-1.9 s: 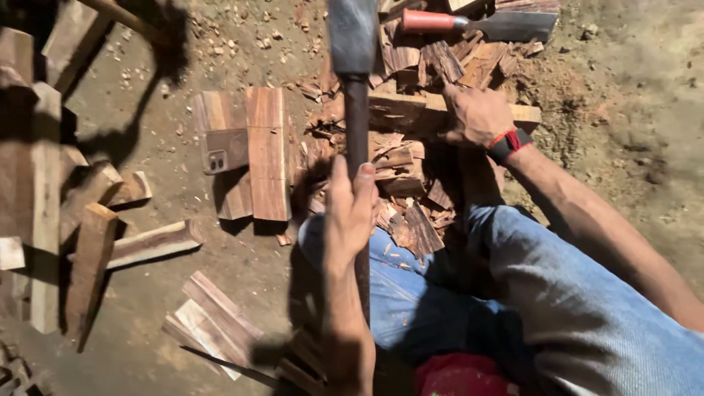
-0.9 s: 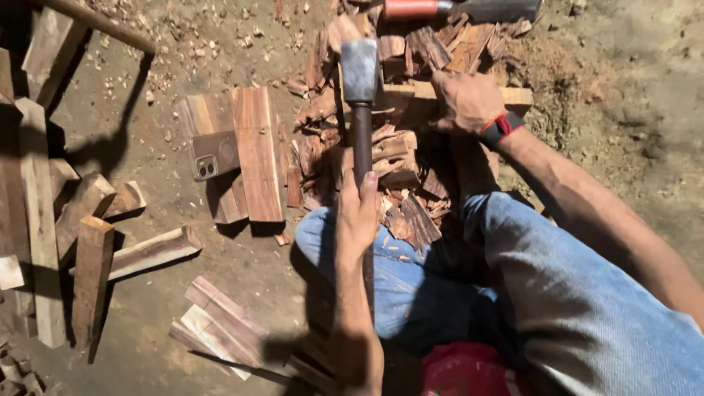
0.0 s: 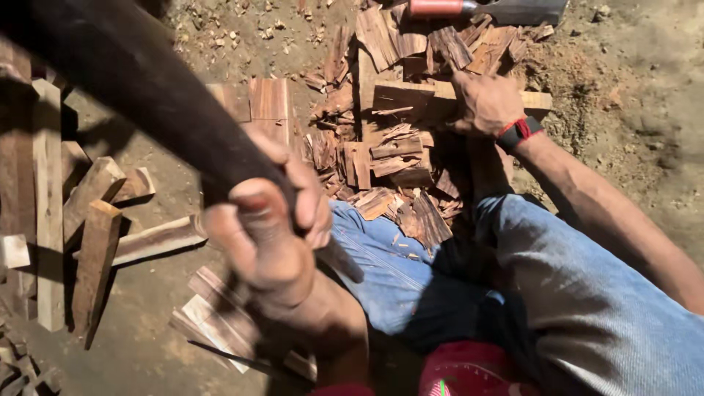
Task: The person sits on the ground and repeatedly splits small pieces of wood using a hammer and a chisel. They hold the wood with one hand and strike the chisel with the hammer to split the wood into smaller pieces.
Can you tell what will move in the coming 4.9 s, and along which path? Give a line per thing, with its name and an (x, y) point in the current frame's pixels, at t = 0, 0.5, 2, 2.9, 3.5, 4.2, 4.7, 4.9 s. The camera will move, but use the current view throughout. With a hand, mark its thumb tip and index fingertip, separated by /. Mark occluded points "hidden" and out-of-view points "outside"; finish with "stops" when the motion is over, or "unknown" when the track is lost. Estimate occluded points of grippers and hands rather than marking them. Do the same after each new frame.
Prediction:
hammer-like adze with dark wooden handle: (154, 93) (180, 112) (369, 144) (294, 138) (368, 128) (393, 150) (398, 147) (379, 140)
left hand: (279, 204)/(302, 182) (272, 198)/(295, 188) (379, 167)/(373, 164) (334, 189)/(352, 185) (387, 170)/(393, 186) (402, 164)/(407, 170) (401, 167)/(409, 175) (400, 175)/(404, 181)

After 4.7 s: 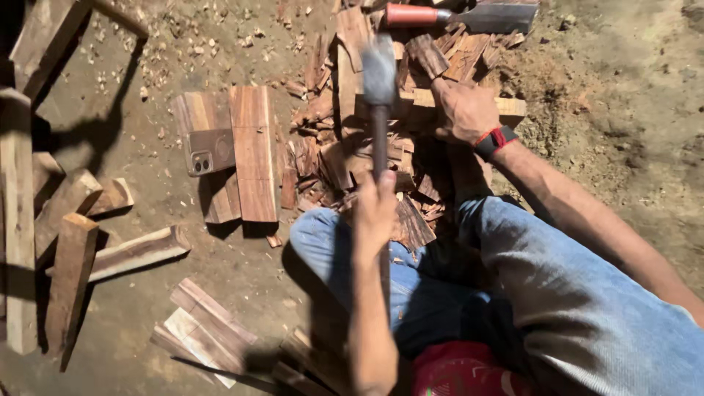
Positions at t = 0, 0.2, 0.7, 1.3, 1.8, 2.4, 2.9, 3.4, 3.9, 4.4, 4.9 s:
hammer-like adze with dark wooden handle: (381, 152) (362, 146) (389, 155) (317, 187) (343, 180) (343, 179) (343, 180) (345, 180) (333, 150) (342, 135) (356, 120)
left hand: (383, 172)/(392, 180) (382, 180)/(387, 185) (397, 179)/(393, 179) (323, 203)/(335, 211) (353, 199)/(357, 206) (353, 198)/(356, 208) (353, 199)/(358, 207) (355, 199)/(359, 198) (352, 197)/(356, 199) (356, 186)/(360, 187) (374, 176)/(374, 176)
right hand: (440, 132)/(443, 93) (438, 130)/(443, 94) (438, 111)/(436, 89) (433, 120)/(434, 74) (436, 72)/(446, 61) (479, 35)/(498, 10) (434, 116)/(441, 80) (432, 128)/(444, 95) (439, 116)/(451, 98) (425, 120)/(442, 99) (430, 129)/(441, 98)

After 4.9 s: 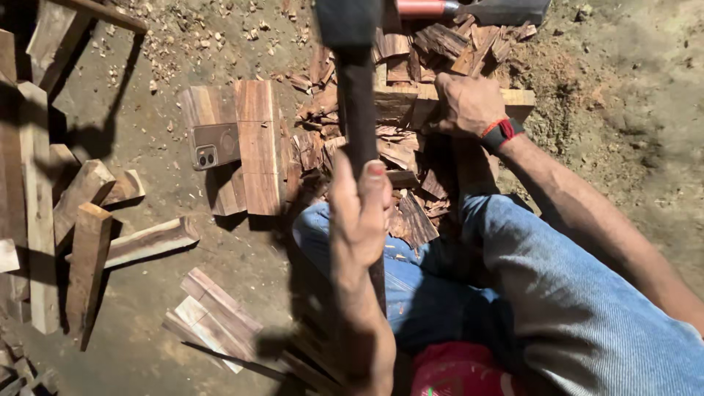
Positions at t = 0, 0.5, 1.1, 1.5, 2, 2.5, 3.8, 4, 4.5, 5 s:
hammer-like adze with dark wooden handle: (359, 116) (338, 122) (285, 141) (357, 144) (375, 148) (382, 156) (322, 136) (385, 150) (379, 137) (351, 176)
left hand: (375, 173)/(377, 173) (354, 173)/(362, 175) (308, 178)/(326, 178) (371, 170)/(380, 172) (385, 169)/(391, 167) (391, 168)/(393, 164) (341, 178)/(355, 186) (391, 171)/(394, 177) (390, 169)/(389, 173) (361, 196)/(364, 200)
right hand: (439, 123)/(451, 91) (437, 125)/(447, 89) (445, 115)/(457, 86) (443, 117)/(454, 84) (443, 104)/(449, 84) (445, 116)/(452, 86) (447, 113)/(452, 83) (450, 109)/(455, 88) (449, 98)/(445, 81) (438, 104)/(437, 58)

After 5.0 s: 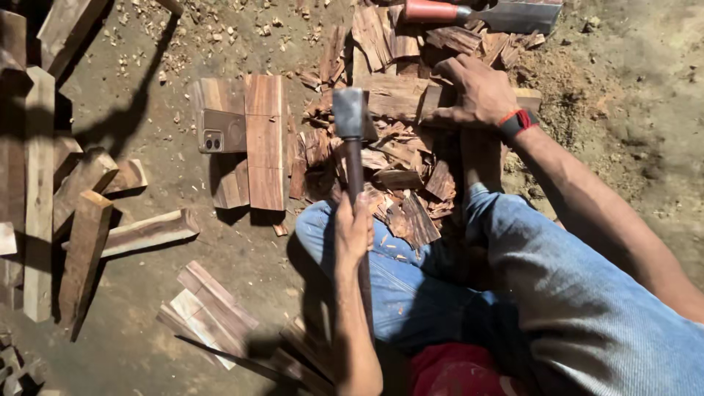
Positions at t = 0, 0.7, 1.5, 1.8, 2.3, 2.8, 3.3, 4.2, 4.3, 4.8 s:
hammer-like adze with dark wooden handle: (354, 176) (355, 178) (355, 179) (355, 177) (354, 180) (357, 179) (365, 138) (356, 135) (333, 119) (356, 124)
left hand: (364, 196)/(367, 200) (364, 195)/(366, 205) (363, 195)/(365, 206) (363, 194)/(366, 205) (362, 198)/(367, 203) (366, 195)/(370, 200) (383, 183)/(383, 179) (371, 166)/(377, 173) (355, 169)/(365, 179) (375, 169)/(377, 170)
right hand: (443, 109)/(444, 64) (430, 151)/(406, 131) (397, 130)/(380, 107) (402, 92)/(391, 85) (442, 114)/(442, 62) (463, 120)/(458, 78) (455, 130)/(464, 92) (456, 124)/(460, 88) (455, 127)/(458, 82) (457, 131)/(461, 84)

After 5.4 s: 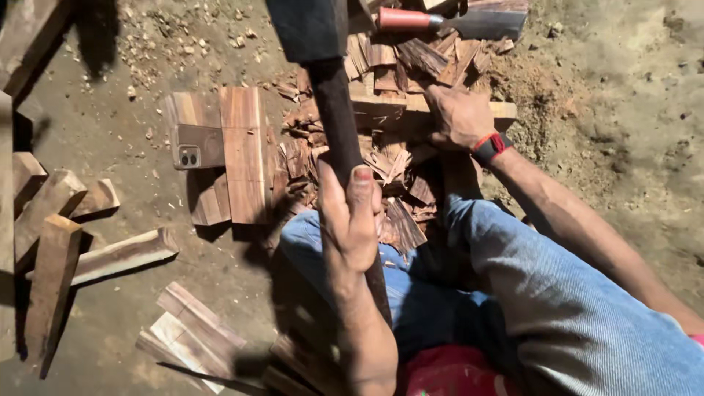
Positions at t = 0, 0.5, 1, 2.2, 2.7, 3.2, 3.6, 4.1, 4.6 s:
hammer-like adze with dark wooden handle: (339, 121) (348, 121) (327, 134) (377, 140) (365, 140) (341, 133) (310, 166) (330, 188) (338, 188)
left hand: (366, 176)/(368, 179) (372, 176)/(372, 176) (353, 179)/(356, 179) (385, 163)/(384, 164) (377, 173)/(373, 168) (362, 174)/(363, 176) (333, 194)/(335, 192) (345, 208)/(347, 211) (352, 205)/(352, 212)
right hand: (434, 137)/(434, 87) (431, 138)/(430, 84) (428, 140)/(429, 89) (431, 139)/(430, 88) (431, 139)/(431, 86) (433, 138)/(434, 88) (427, 122)/(426, 74) (423, 117)/(434, 77) (428, 127)/(424, 74)

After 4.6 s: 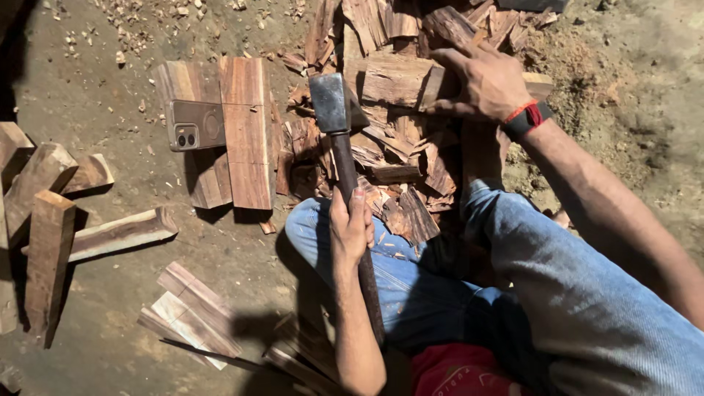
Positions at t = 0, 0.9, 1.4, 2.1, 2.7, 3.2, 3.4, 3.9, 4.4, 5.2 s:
hammer-like adze with dark wooden handle: (347, 172) (342, 171) (341, 172) (345, 169) (343, 168) (344, 160) (333, 137) (331, 97) (324, 111) (308, 124)
left hand: (361, 190)/(360, 197) (355, 191)/(356, 198) (355, 190)/(356, 199) (357, 187)/(358, 197) (355, 187)/(357, 197) (358, 189)/(362, 193) (352, 192)/(354, 194) (359, 167)/(357, 159) (352, 178)/(355, 177) (350, 201)/(353, 185)
right hand: (443, 107)/(443, 47) (468, 79)/(455, 39) (469, 66)/(444, 39) (446, 93)/(430, 53) (431, 98)/(427, 48) (452, 82)/(443, 73) (442, 105)/(440, 66) (436, 114)/(437, 69) (438, 113)/(437, 66) (436, 115)/(443, 75)

